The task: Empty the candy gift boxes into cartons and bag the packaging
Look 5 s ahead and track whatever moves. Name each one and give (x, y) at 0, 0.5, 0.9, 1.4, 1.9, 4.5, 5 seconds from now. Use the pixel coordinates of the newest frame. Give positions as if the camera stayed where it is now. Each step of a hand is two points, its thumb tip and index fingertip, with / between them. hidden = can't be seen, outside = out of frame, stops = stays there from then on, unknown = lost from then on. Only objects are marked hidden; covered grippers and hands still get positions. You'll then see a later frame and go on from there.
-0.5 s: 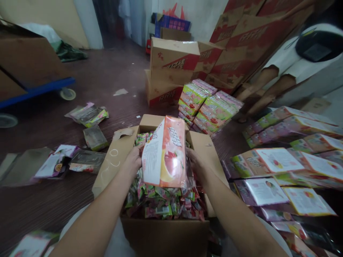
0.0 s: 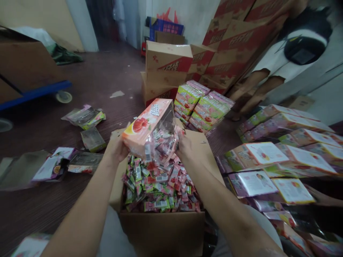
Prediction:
orange candy gift box: (150, 130) (135, 137) (117, 135) (125, 134) (129, 133) hidden hidden
green and pink candy gift box: hidden hidden hidden hidden hidden (37, 254) (129, 189)
pile of pink and green candy packets: (161, 184) (161, 184) (159, 172) (160, 171) (164, 174) (157, 196) (157, 196)
right hand: (177, 128)/(177, 134) (158, 136)/(154, 135) (162, 145)/(163, 137) (159, 151)/(160, 141) (169, 140)/(170, 137) unknown

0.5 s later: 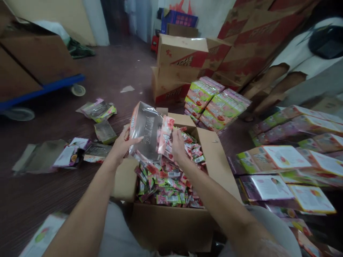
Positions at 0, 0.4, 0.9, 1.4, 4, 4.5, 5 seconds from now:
orange candy gift box: (150, 133) (132, 130) (140, 129) (144, 129) hidden hidden hidden
green and pink candy gift box: hidden hidden hidden hidden (59, 233) (149, 183) (169, 206)
pile of pink and green candy packets: (170, 178) (170, 168) (171, 167) (174, 170) (172, 191) stops
left hand: (144, 140)/(137, 128) (129, 134)/(125, 132) (135, 133)/(132, 131) (137, 133)/(136, 131) (46, 232)/(41, 231) (148, 164)/(151, 161) (170, 191)/(171, 181)
right hand: (172, 133)/(168, 132) (172, 142)/(173, 134) (170, 148)/(171, 139) (179, 138)/(180, 135) unknown

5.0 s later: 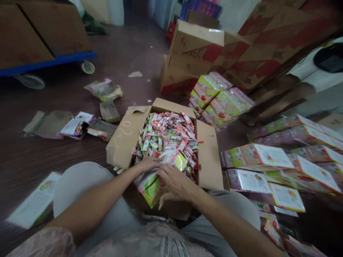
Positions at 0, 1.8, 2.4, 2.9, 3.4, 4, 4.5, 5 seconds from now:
green and pink candy gift box: (160, 176) hidden (177, 123) (163, 111) (151, 117) (106, 94) (119, 96) (154, 111)
pile of pink and green candy packets: (167, 139) (167, 139) (167, 139) (167, 139) (167, 139) (164, 147) (169, 147) (160, 156)

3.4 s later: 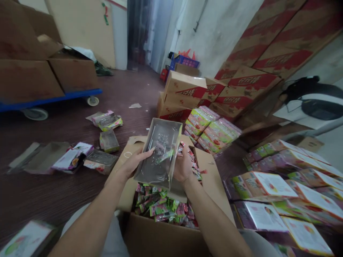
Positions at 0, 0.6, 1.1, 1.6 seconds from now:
green and pink candy gift box: (159, 153) (118, 132) (128, 133) (161, 146)
pile of pink and green candy packets: (165, 203) (168, 180) (172, 179) (172, 197)
left hand: (155, 150)/(157, 149) (115, 131)/(112, 126) (122, 131)/(124, 130) (150, 144)/(152, 143)
right hand: (184, 141)/(165, 148) (157, 184)/(162, 168) (134, 204)/(137, 189) (190, 187)/(183, 182)

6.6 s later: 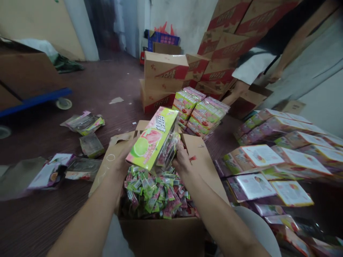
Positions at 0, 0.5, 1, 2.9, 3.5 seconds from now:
green and pink candy gift box: (154, 138) (139, 146) (137, 149) (336, 241) hidden
pile of pink and green candy packets: (158, 189) (158, 189) (158, 189) (159, 180) (157, 182)
right hand: (171, 139)/(172, 143) (162, 139)/(159, 142) (149, 155)/(153, 158) (197, 171)/(198, 157) (164, 148)/(163, 140)

